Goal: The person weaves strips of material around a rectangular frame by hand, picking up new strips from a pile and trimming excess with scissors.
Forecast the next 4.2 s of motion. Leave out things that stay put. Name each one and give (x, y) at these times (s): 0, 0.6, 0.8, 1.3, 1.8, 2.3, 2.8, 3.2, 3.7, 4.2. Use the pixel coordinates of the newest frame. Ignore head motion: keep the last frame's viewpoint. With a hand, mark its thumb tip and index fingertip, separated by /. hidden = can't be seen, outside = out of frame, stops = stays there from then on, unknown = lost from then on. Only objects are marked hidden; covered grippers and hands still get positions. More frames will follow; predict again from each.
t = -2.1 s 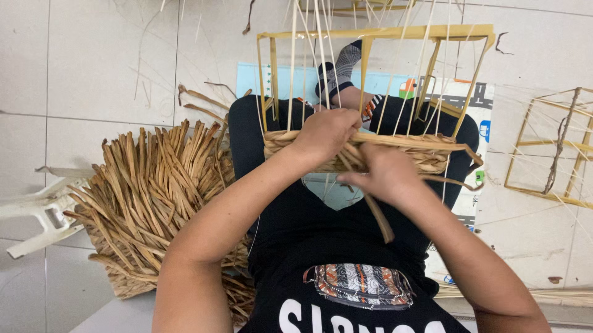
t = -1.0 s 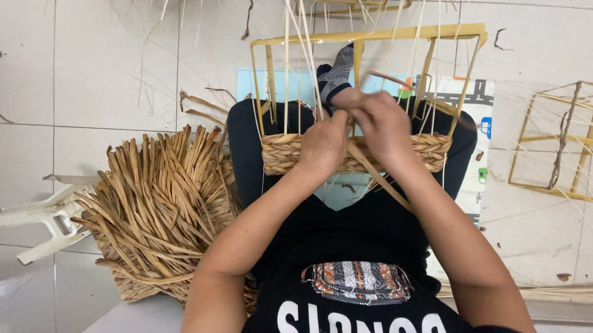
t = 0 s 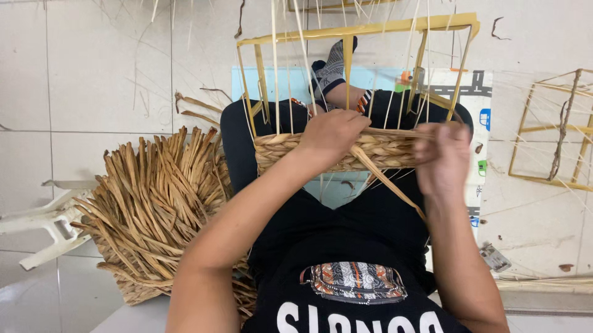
rectangular yellow basket frame with woven side: (352, 102) (350, 105) (349, 104) (348, 105) (345, 103) (342, 106) (333, 102) (334, 107) (337, 106) (344, 105)
tan weaving strip with dark tip: (387, 182) (408, 116) (447, 80) (436, 120) (418, 126) (390, 146) (385, 136) (424, 151) (424, 159) (498, 174)
thin brown weaving strip: (403, 133) (498, 88) (491, 97) (475, 103) (445, 162) (403, 177) hidden hidden hidden hidden
left hand: (357, 132)/(365, 123) (361, 136)/(359, 129) (360, 129)/(357, 124) (359, 138)/(356, 132) (355, 130)/(356, 130) (358, 130)/(355, 111) (367, 143)/(363, 136) (366, 138)/(364, 131) (365, 126)/(366, 126) (381, 120)/(375, 119)
right hand: (444, 123)/(443, 130) (420, 113)/(429, 111) (384, 137)/(389, 132) (367, 126)/(360, 116) (481, 136)/(493, 100) (392, 148)/(398, 145) (384, 139)/(395, 140) (371, 130)/(365, 121) (449, 112)/(469, 77) (393, 133)/(411, 135)

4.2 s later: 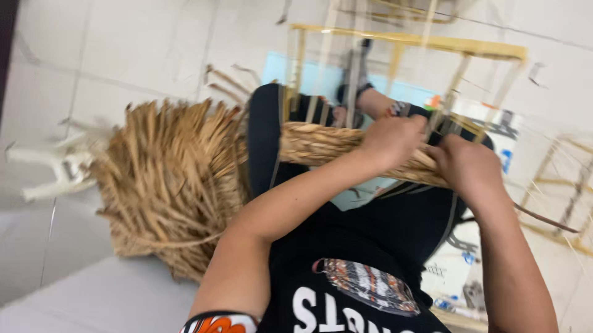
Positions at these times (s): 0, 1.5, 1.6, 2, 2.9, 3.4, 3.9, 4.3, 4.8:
long dried tan strip: hidden (46, 165) (57, 174) (289, 151) (462, 185) (454, 166) (477, 172) (456, 184) (477, 179)
tan weaving strip with dark tip: (528, 213) (508, 197) (505, 197) (507, 193) (521, 185) (541, 190) (535, 183) (539, 188) (518, 185)
left hand: (424, 134)/(416, 131) (110, 111)/(110, 111) (124, 119)/(122, 114) (335, 163)/(341, 157) (418, 168)/(416, 163) (427, 156)/(431, 144) (417, 147)/(419, 143) (404, 149)/(402, 146) (405, 138)/(401, 133)
right hand: (430, 150)/(448, 156) (427, 158)/(440, 149) (425, 152)/(448, 139) (413, 178)/(415, 167) (446, 182)/(445, 159) (464, 161)/(454, 150) (441, 160)/(443, 155) (435, 153)/(436, 146) (409, 150)/(414, 149)

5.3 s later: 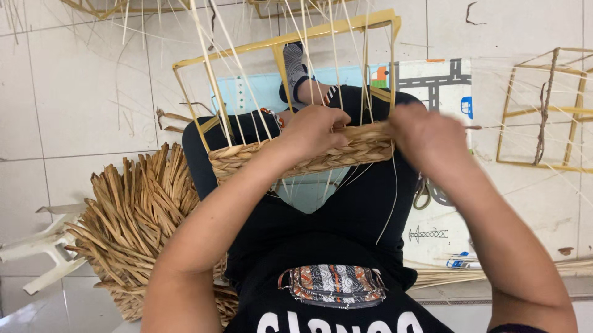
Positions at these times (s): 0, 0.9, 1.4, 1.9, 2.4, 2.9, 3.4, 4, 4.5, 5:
long dried tan strip: (402, 146) (391, 155) (394, 161) (407, 126) (397, 74) (389, 77) (374, 121) (372, 133) (423, 79) (433, 92)
left hand: (344, 135)/(344, 126) (344, 122)/(345, 119) (346, 114)/(342, 119) (353, 118)/(353, 117) (357, 119)/(352, 118) (348, 118)/(344, 114) (363, 116)/(358, 117) (361, 118)/(362, 115) (369, 120)/(361, 117) (369, 123)/(363, 116)
right hand: (388, 131)/(397, 126) (396, 121)/(391, 101) (385, 134)/(390, 128) (364, 154)/(375, 147) (361, 136)/(371, 130) (383, 102)/(376, 116) (384, 121)/(382, 107) (383, 141)/(388, 134) (369, 127)/(373, 122) (407, 101)/(399, 115)

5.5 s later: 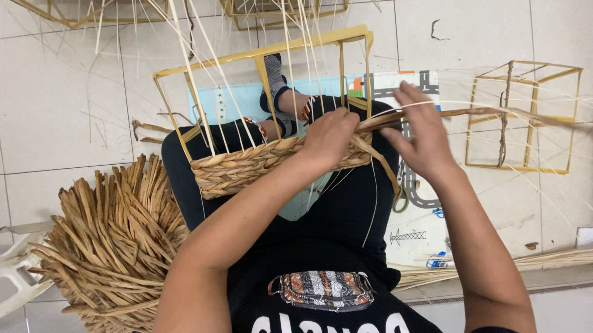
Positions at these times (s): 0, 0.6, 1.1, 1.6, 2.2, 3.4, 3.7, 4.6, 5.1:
long dried tan strip: (459, 112) (382, 129) (418, 107) (418, 93) (420, 102) (423, 92) (458, 92) (450, 83) (471, 103)
left hand: (351, 129)/(351, 127) (359, 117)/(363, 111) (376, 127)/(368, 122) (366, 125)/(359, 120) (363, 122)/(365, 112) (366, 127)/(367, 121) (366, 129)/(375, 114) (366, 111)/(366, 108) (372, 117)/(367, 119)
right hand: (387, 125)/(397, 91) (385, 133)/(390, 130) (419, 97)/(430, 100) (377, 116)/(376, 113) (382, 123)/(388, 102) (379, 116)/(372, 108) (385, 102)/(381, 106) (455, 69)/(453, 80) (492, 86)/(488, 91)

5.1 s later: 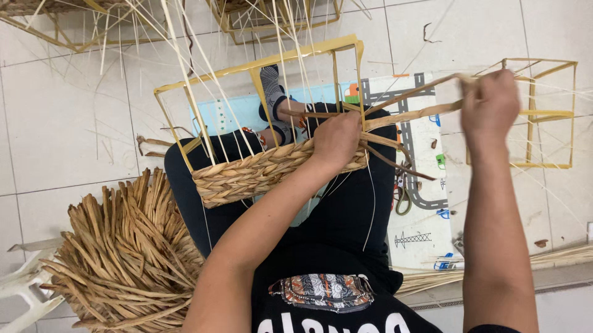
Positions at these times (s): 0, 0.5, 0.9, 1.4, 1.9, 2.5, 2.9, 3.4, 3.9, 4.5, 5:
long dried tan strip: (454, 105) (468, 98) (472, 102) (380, 75) (244, 204) (247, 211) (251, 210) (262, 209) (297, 235) (271, 231) (280, 202)
left hand: (359, 125)/(355, 127) (361, 128)/(358, 125) (363, 126)/(367, 121) (363, 99)/(350, 116) (343, 137)/(349, 125) (345, 135)/(349, 127) (355, 125)/(351, 126) (356, 110)/(340, 97) (359, 139)/(351, 129) (355, 134)/(355, 124) (342, 137)/(341, 134)
right hand: (474, 88)/(470, 93) (499, 72)/(496, 68) (530, 85)/(508, 83) (344, 167)/(329, 122) (365, 152)/(370, 142) (375, 124)/(372, 127) (362, 118)/(363, 121) (364, 115)/(357, 120) (354, 119)/(359, 118) (280, 241)/(264, 241) (360, 130)/(356, 118)

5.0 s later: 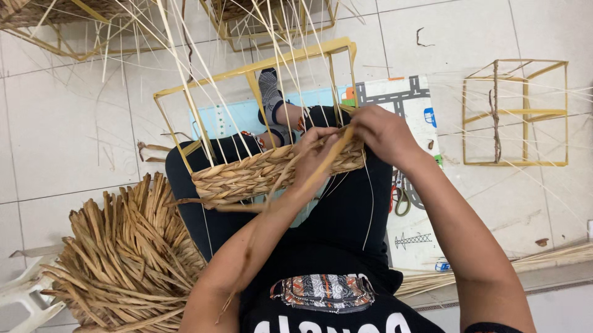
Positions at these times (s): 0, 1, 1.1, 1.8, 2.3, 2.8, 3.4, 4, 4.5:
long dried tan strip: (278, 203) (233, 211) (251, 159) (319, 232) (299, 238) (327, 206) (269, 118) (319, 148) (229, 166)
left hand: (338, 139)/(338, 135) (330, 148)/(339, 135) (315, 145)/(319, 142) (258, 115)/(243, 92) (353, 161)/(340, 132) (322, 133)/(320, 128) (327, 144)/(330, 140) (305, 139)/(305, 135) (297, 140)/(294, 137)
right hand: (355, 132)/(351, 119) (334, 128)/(341, 120) (332, 128)/(339, 120) (348, 131)/(343, 127) (345, 112)/(345, 114) (336, 129)/(332, 122) (328, 128)/(333, 122) (327, 120)/(324, 117) (326, 118)/(332, 115)

